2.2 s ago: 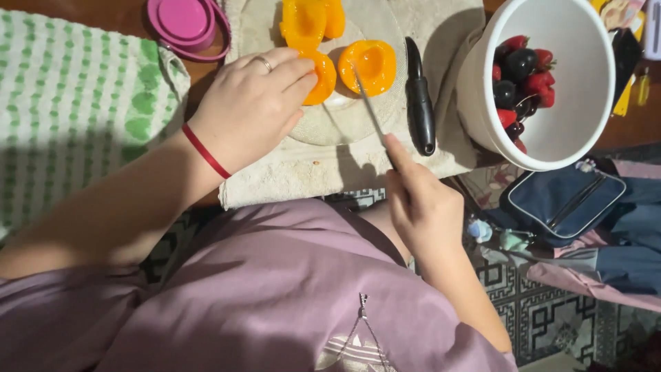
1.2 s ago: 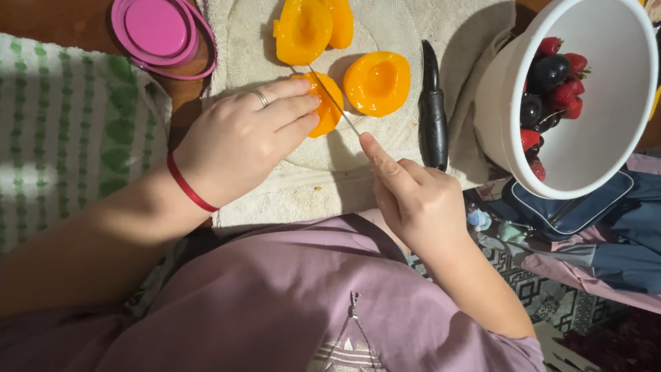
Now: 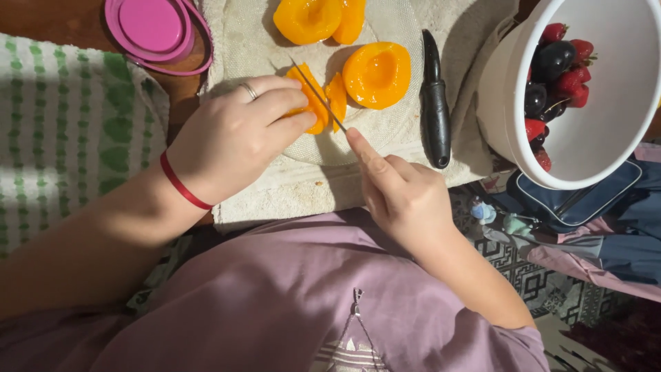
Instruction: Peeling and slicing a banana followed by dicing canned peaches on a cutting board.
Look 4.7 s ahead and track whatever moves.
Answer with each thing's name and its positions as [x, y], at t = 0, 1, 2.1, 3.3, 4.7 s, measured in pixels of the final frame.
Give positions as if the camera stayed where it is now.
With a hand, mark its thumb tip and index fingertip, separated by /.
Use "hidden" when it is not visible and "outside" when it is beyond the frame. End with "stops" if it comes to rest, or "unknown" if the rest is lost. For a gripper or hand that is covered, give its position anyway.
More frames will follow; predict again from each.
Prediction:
kitchen knife with thin steel blade: [330, 112] [331, 120] [317, 121] [387, 152] [335, 120]
canned peach half: [313, 100] [312, 98] [311, 92] [332, 106] [321, 107]
left hand: [302, 112]/[315, 113] [297, 107]/[296, 115] [299, 111]/[296, 116] [305, 113]/[346, 60] [316, 114]/[300, 94]
right hand: [371, 164]/[356, 136] [373, 171]/[356, 143] [351, 175]/[338, 142] [423, 204]/[411, 176] [357, 174]/[349, 140]

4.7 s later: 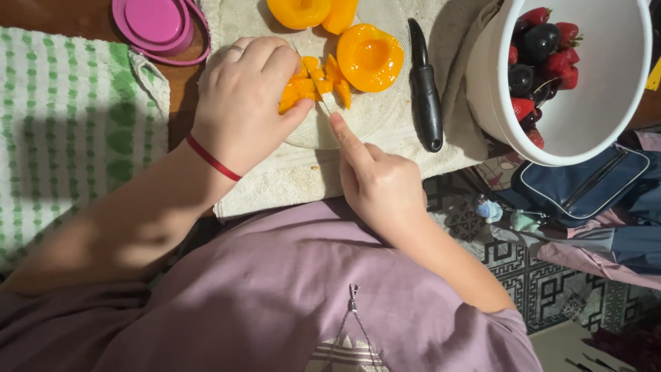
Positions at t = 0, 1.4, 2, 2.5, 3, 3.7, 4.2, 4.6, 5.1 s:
kitchen knife with thin steel blade: [323, 101] [306, 100] [302, 87] [291, 80] [305, 118] [292, 97] [299, 98] [326, 127] [314, 130]
canned peach half: [307, 85] [295, 79] [289, 73] [291, 72] [299, 78] [302, 76] [305, 71] stops
left hand: [304, 95]/[287, 74] [289, 93]/[277, 66] [288, 104]/[257, 48] [285, 97]/[259, 64] [277, 89]/[263, 55] [274, 86]/[258, 72] [254, 52]/[241, 50] [314, 132]/[280, 104] [280, 95]/[261, 88]
right hand: [347, 155]/[336, 119] [333, 151]/[321, 116] [337, 144]/[321, 109] [318, 138]/[304, 97] [331, 167]/[316, 132] [322, 157]/[310, 115] [341, 157]/[322, 116] [365, 186]/[347, 150] [354, 183]/[336, 149]

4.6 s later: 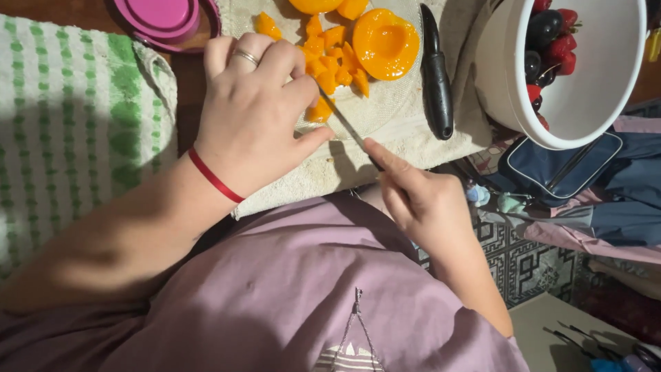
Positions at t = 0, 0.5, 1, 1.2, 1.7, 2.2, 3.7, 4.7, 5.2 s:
kitchen knife with thin steel blade: [346, 124] [333, 127] [317, 117] [313, 120] [389, 117] [383, 124] [374, 119] [370, 130] [351, 87]
canned peach half: [328, 66] [325, 68] [320, 67] [320, 66] [330, 67] [330, 67] [321, 47] [342, 79] [353, 52]
canned peach half: [386, 43] [386, 43] [386, 43] [386, 43] [386, 43] [386, 43] [386, 43] [341, 45] [312, 46]
left hand: [335, 129]/[302, 101] [299, 92]/[280, 84] [296, 96]/[271, 82] [294, 96]/[274, 84] [317, 69]/[300, 40] [325, 80]/[318, 62] [305, 60]/[296, 56] unknown
right hand: [386, 182]/[369, 146] [374, 179]/[358, 146] [355, 175]/[340, 134] [347, 173]/[332, 133] [423, 185]/[411, 142] [420, 184]/[408, 148] [413, 175]/[398, 139] [415, 187]/[398, 153] [390, 137]/[378, 101]

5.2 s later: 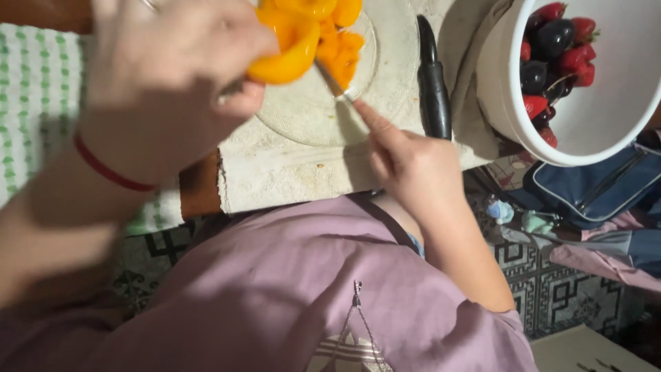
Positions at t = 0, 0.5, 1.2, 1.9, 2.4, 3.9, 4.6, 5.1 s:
kitchen knife with thin steel blade: [337, 88] [346, 101] [323, 85] [320, 92] [340, 100] [301, 98] stops
canned peach half: [339, 54] [346, 40] stops
canned peach half: [283, 46] [305, 89] [299, 86] [292, 79] [290, 80] [292, 75] [299, 75] [298, 74]
left hand: [235, 65]/[255, 38] [287, 98]/[305, 92] [289, 100]/[306, 88] [278, 93]/[298, 83] [277, 92]/[296, 82] [275, 100]/[291, 88] [279, 100]/[285, 90] [284, 101]/[288, 85]
right hand: [377, 139]/[362, 102] [387, 158]/[371, 125] [359, 143]/[342, 107] [360, 148]/[342, 114] [370, 153]/[358, 118] [330, 153]/[320, 114] [330, 159]/[317, 121] [323, 159]/[316, 117]

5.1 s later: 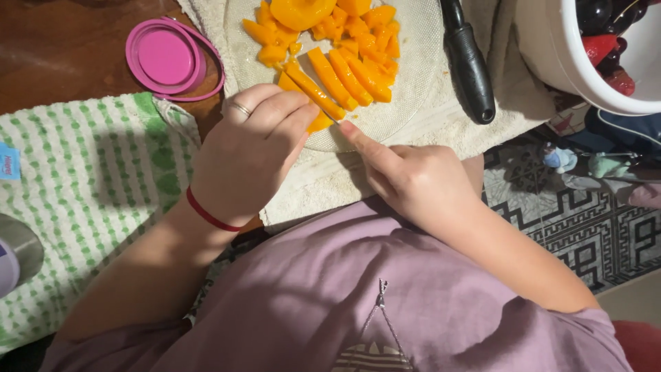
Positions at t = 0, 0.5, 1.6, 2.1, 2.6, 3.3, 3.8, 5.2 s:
kitchen knife with thin steel blade: [325, 112] [325, 113] [355, 137] [376, 120] [358, 114] [338, 102] [341, 111] [331, 118]
left hand: [312, 120]/[315, 105] [305, 118]/[301, 127] [310, 130]/[309, 118] [315, 136]/[314, 75] [334, 124]/[296, 95] [323, 112]/[296, 104] [316, 114]/[297, 106] [301, 111]/[286, 108]
right hand: [362, 164]/[348, 126] [376, 163]/[354, 130] [404, 176]/[383, 145] [428, 172]/[407, 143] [408, 165]/[390, 140] [385, 158]/[364, 124] [386, 161]/[365, 129] [379, 164]/[355, 135]

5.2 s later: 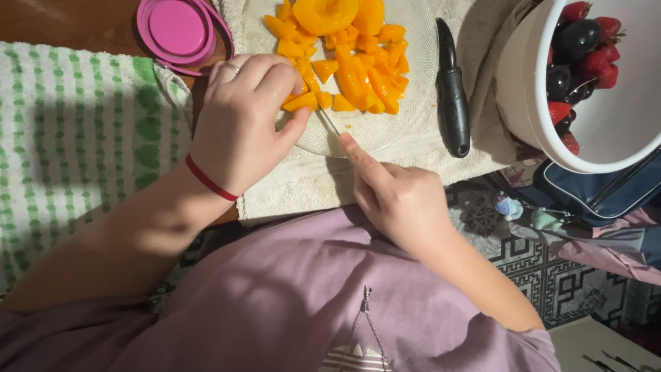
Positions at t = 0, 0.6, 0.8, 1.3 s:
kitchen knife with thin steel blade: [327, 120] [325, 103] [322, 105] [342, 114]
right hand: [363, 172]/[348, 140] [357, 162]/[346, 125] [352, 162]/[340, 126] [382, 170]/[368, 139]

